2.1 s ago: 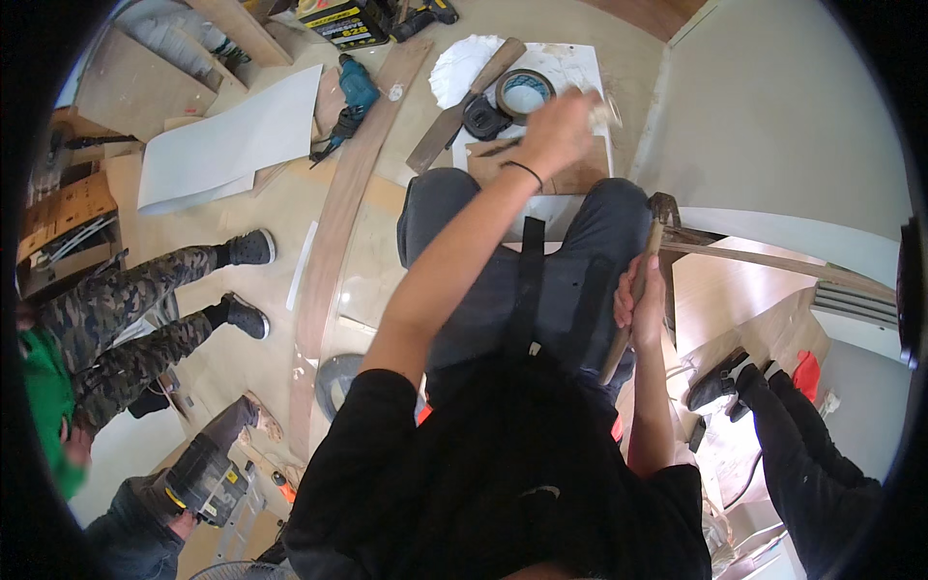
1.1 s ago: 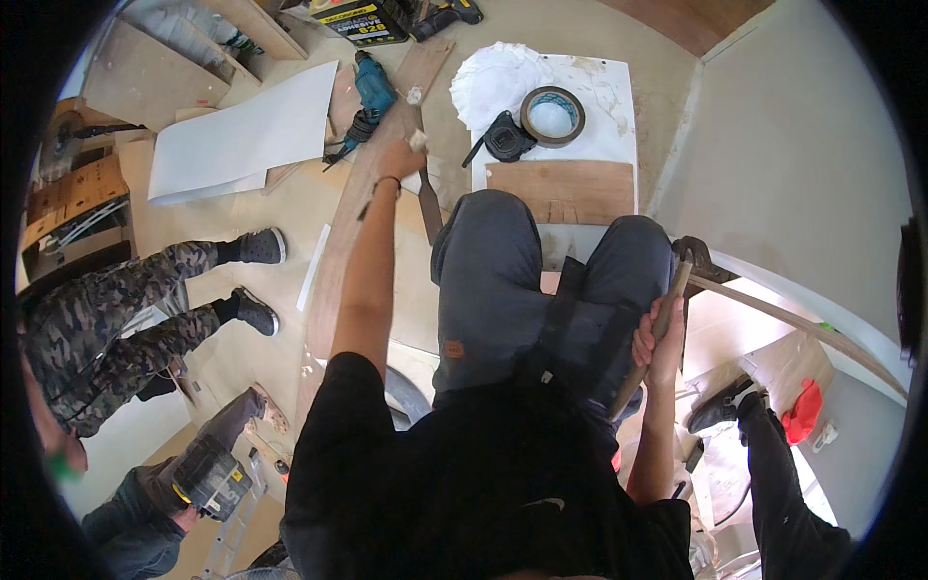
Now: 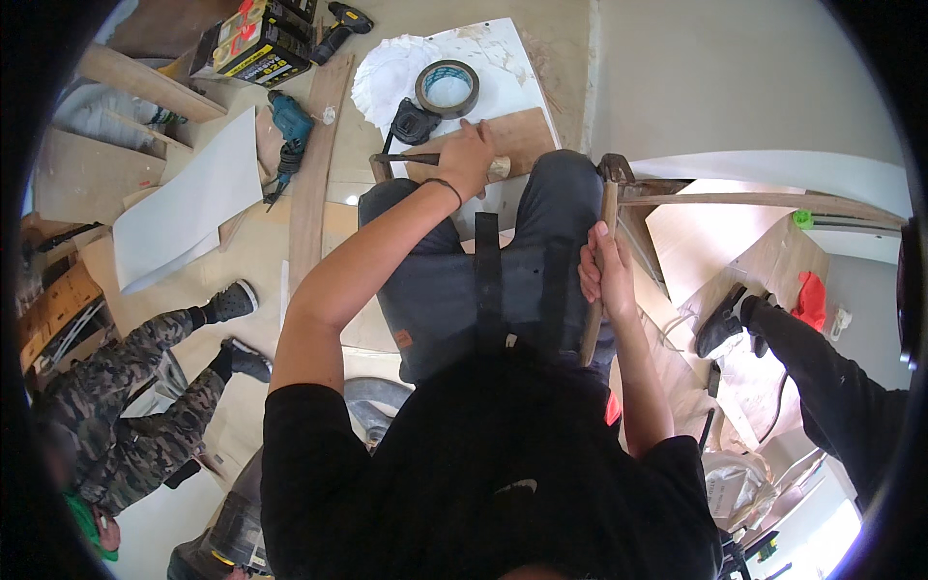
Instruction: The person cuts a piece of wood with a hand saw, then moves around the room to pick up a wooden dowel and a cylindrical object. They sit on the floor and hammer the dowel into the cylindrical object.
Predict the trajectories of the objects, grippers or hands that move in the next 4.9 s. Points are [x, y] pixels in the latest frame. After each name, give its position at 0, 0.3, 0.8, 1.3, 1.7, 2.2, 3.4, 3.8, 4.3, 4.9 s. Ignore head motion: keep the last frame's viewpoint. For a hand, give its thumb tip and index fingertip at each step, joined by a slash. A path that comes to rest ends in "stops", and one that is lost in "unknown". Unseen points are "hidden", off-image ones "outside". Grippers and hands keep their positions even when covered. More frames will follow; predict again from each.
claw hammer with wooden handle: [605, 246] [601, 241] [602, 239] [603, 234] [604, 232] [560, 147] [488, 108] [486, 108] [488, 88] outside
chisel with white-taped handle: [452, 162] [446, 165] [446, 114] [461, 121] [464, 124] [465, 121] [466, 129] [464, 137] [463, 128] [471, 122]
left hand: [475, 191]/[482, 121] [482, 187]/[487, 129] [463, 79]/[464, 85] [478, 95]/[483, 105] [482, 100]/[487, 109] [483, 101]/[486, 110] [478, 102]/[477, 100] [479, 108]/[480, 108] [477, 112]/[480, 115] [486, 107]/[488, 111]
right hand: [602, 220]/[590, 246] [600, 216]/[591, 245] [600, 212]/[588, 238] [601, 209]/[593, 236] [599, 208]/[590, 235] [549, 148]/[551, 174] [478, 114]/[519, 118] [480, 108]/[518, 109] [481, 98]/[527, 106] [511, 24]/[544, 38]

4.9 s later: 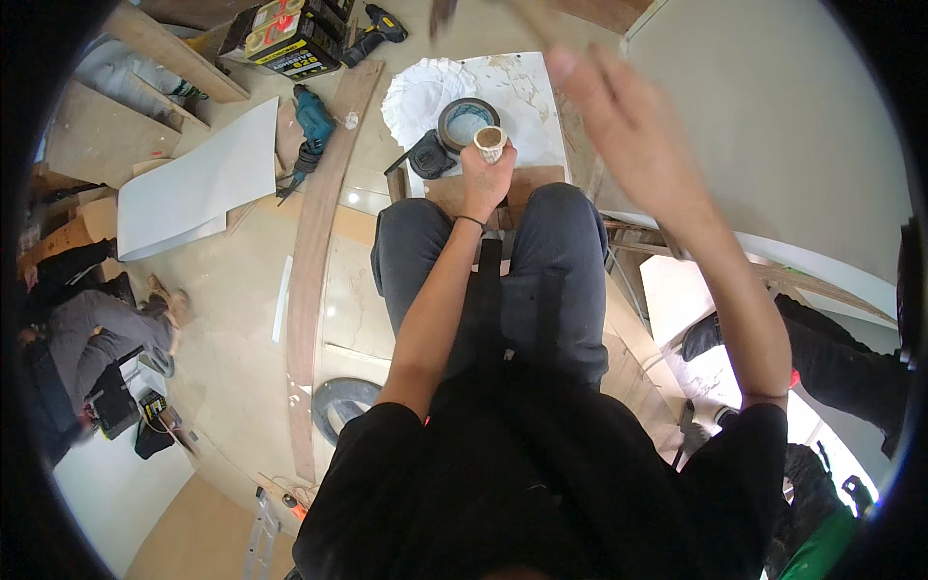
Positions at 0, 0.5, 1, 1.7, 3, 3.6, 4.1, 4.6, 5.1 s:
claw hammer with wooden handle: [534, 23] [604, 148] [589, 237] [542, 171] [553, 181] [570, 162] [579, 216] [584, 211] [663, 129]
chisel with white-taped handle: [492, 157] [488, 155] [486, 149] [504, 183] [502, 174] [496, 169] [495, 162] [514, 180] [517, 182]
left hand: [508, 144]/[509, 148] [505, 139]/[506, 148] [509, 121]/[505, 137] [521, 174]/[518, 172] [516, 169]/[512, 172] [515, 163]/[514, 168] [514, 153]/[512, 162] [532, 174]/[527, 178] [533, 176]/[527, 179]
right hand: [555, 97]/[578, 103] [596, 167]/[597, 200] [580, 244]/[582, 256] [541, 200]/[572, 194] [545, 192]/[578, 205] [565, 193]/[587, 216] [571, 227]/[582, 227] [577, 221]/[572, 227] [601, 173]/[621, 151]

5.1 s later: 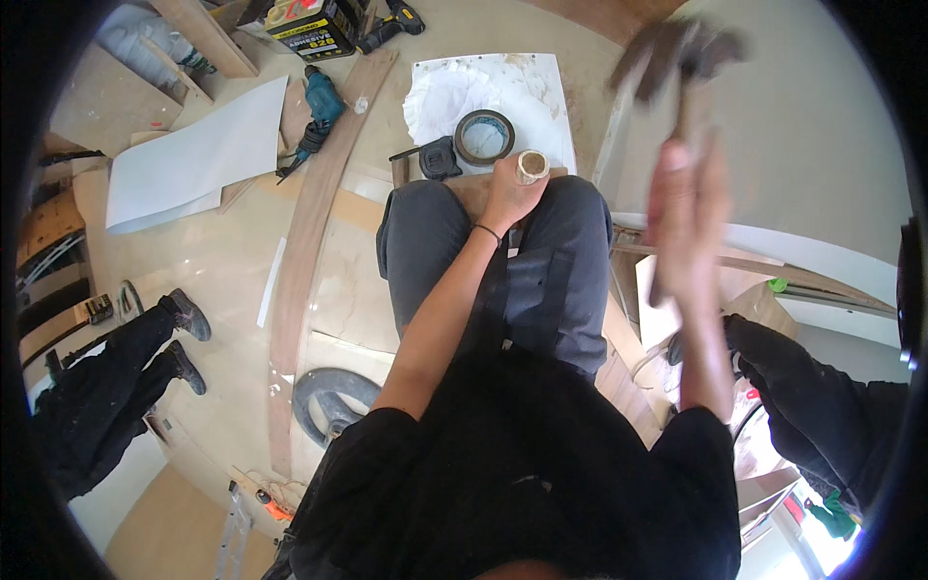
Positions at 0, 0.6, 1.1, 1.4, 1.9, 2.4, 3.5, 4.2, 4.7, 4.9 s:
claw hammer with wooden handle: [687, 123] [573, 184] [563, 169] [626, 204] [586, 269] [592, 269] [555, 136] stops
chisel with white-taped handle: [529, 174] [538, 174] [536, 167] [525, 160] [510, 153] [466, 123] [416, 217] [442, 205] [439, 200] [452, 225]
small rectangular plywood piece: [490, 193] [490, 193] [490, 193] [490, 193] [490, 193] [490, 193] [504, 208] [489, 225] [488, 228] [503, 239]
left hand: [545, 169]/[539, 172] [553, 166]/[550, 160] [549, 161]/[545, 159] [545, 161]/[538, 168] [530, 135]/[524, 145] [478, 95]/[472, 108] [452, 250]/[464, 201] [468, 211]/[446, 206] [473, 210]/[448, 207] [476, 231]/[457, 218]
right hand: [636, 153]/[645, 142] [570, 174]/[593, 176] [577, 178]/[581, 169] [617, 205]/[608, 232] [583, 263]/[572, 285] [596, 260]/[583, 274] [523, 237]/[517, 212] [519, 230]/[527, 220] [523, 237]/[523, 226] [540, 249]/[544, 239]

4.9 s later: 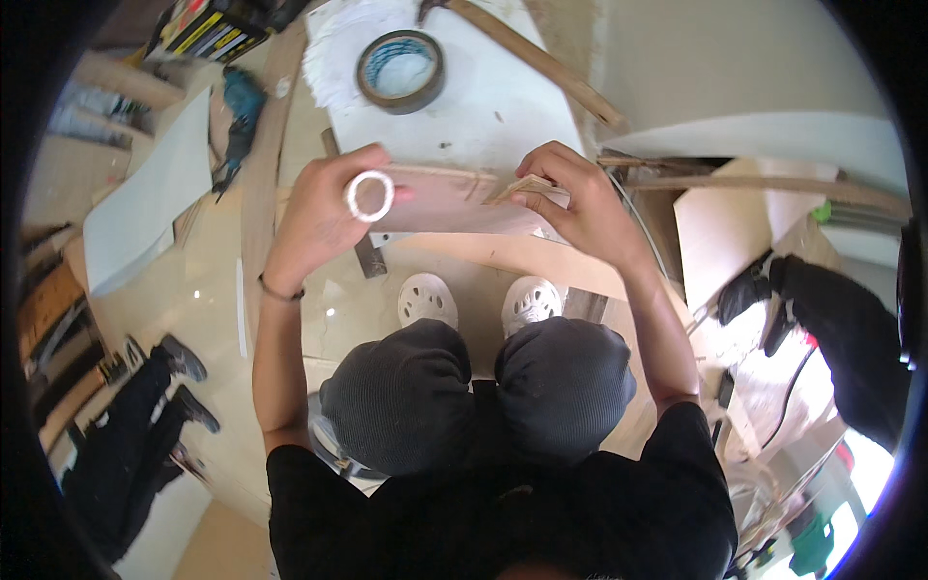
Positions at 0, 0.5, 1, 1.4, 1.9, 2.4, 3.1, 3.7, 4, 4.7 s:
claw hammer with wooden handle: [522, 49] [522, 49] [522, 49] [522, 49] [522, 49] [522, 49] [522, 49] [522, 49] [522, 49] [504, 24]
chisel with white-taped handle: [368, 197] [381, 245] [358, 203] [279, 302] [271, 126] [394, 85] [351, 95] [375, 93] [400, 78] [377, 86]
small rectangular plywood piece: [457, 200] [465, 261] [447, 261] [397, 251] [418, 156] [438, 150] [435, 132] [449, 123] [446, 120] [460, 101]
left hand: [409, 196]/[375, 184] [430, 249]/[395, 223] [438, 202]/[402, 221] [365, 348]/[321, 244] [263, 24]/[270, 81] [419, 27]/[420, 55] [390, 41]/[369, 82] [416, 53]/[397, 84] [432, 38]/[417, 64] [386, 38]/[386, 58]
right hand: [525, 203]/[529, 187] [527, 284]/[533, 244] [497, 286]/[520, 262] [509, 247]/[478, 216] [495, 169]/[482, 124] [522, 75]/[541, 39] [499, 200]/[459, 113] [514, 177]/[473, 99] [511, 150]/[475, 89] [493, 37]/[517, 21]

